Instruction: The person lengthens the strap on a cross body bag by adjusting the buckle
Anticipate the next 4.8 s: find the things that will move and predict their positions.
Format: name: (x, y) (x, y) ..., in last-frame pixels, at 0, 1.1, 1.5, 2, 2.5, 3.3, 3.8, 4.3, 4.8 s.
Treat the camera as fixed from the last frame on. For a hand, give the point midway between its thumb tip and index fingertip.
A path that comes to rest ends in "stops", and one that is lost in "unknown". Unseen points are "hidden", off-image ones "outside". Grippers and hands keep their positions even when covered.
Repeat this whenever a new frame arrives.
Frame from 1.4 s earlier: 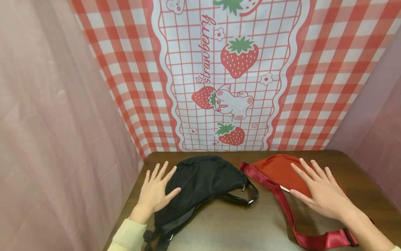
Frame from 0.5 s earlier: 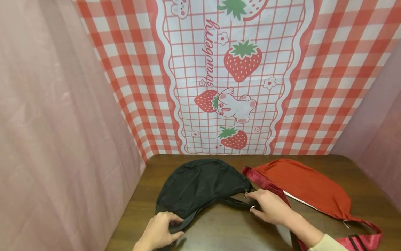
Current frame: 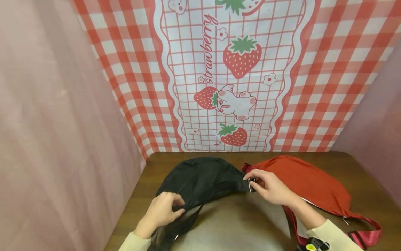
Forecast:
black crossbody bag: (200, 182) (192, 188) stops
left hand: (190, 207) (239, 174) (239, 174) (243, 174) (245, 175) (244, 175) (240, 169) stops
right hand: (249, 181) (244, 173) (243, 172) (245, 175) (244, 173) (242, 175) (238, 169) (237, 166) (238, 162)

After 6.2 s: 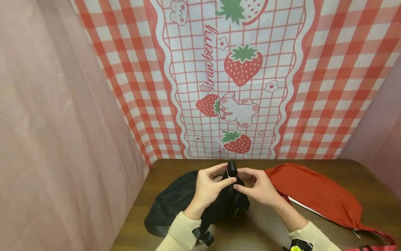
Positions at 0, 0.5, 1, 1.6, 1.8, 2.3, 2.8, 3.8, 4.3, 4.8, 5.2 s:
left hand: (236, 168) (232, 167) (235, 170) (237, 170) (237, 170) (237, 170) (237, 170) (228, 163) (226, 162) (225, 161) (229, 165)
right hand: (236, 179) (236, 178) (233, 172) (238, 167) (235, 168) (235, 164) (234, 161) (232, 180) (232, 177) (231, 177) (233, 169)

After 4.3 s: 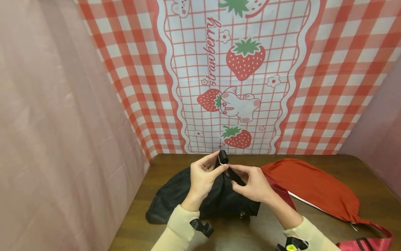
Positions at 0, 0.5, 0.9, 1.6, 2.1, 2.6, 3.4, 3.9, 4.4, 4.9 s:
left hand: (227, 157) (226, 157) (231, 160) (236, 169) (234, 164) (235, 168) (234, 165) (234, 165) (228, 160) (228, 160)
right hand: (233, 172) (232, 172) (234, 164) (235, 170) (236, 162) (235, 165) (232, 160) (235, 151) (229, 172) (228, 170)

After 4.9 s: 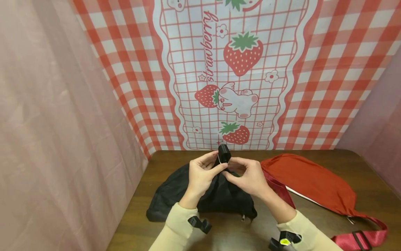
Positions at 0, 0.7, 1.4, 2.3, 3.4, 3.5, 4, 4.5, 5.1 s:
left hand: (226, 156) (226, 156) (230, 164) (228, 162) (227, 160) (224, 157) (219, 155) stops
right hand: (226, 167) (228, 169) (228, 164) (228, 155) (227, 156) (225, 163) (221, 171) stops

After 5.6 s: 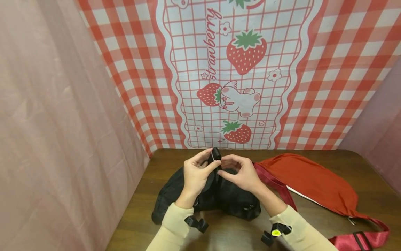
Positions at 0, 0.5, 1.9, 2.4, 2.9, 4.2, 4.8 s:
right hand: (222, 166) (223, 158) (220, 153) (222, 152) stops

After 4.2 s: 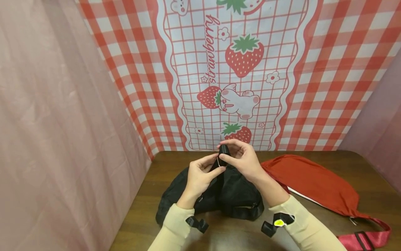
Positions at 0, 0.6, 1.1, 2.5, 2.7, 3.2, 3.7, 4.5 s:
left hand: (225, 159) (226, 159) (222, 155) (221, 153) (221, 154) (218, 153) (220, 153) (225, 161)
right hand: (223, 149) (222, 151) (225, 154) (226, 168) (226, 168) (223, 170) (223, 165) (225, 162)

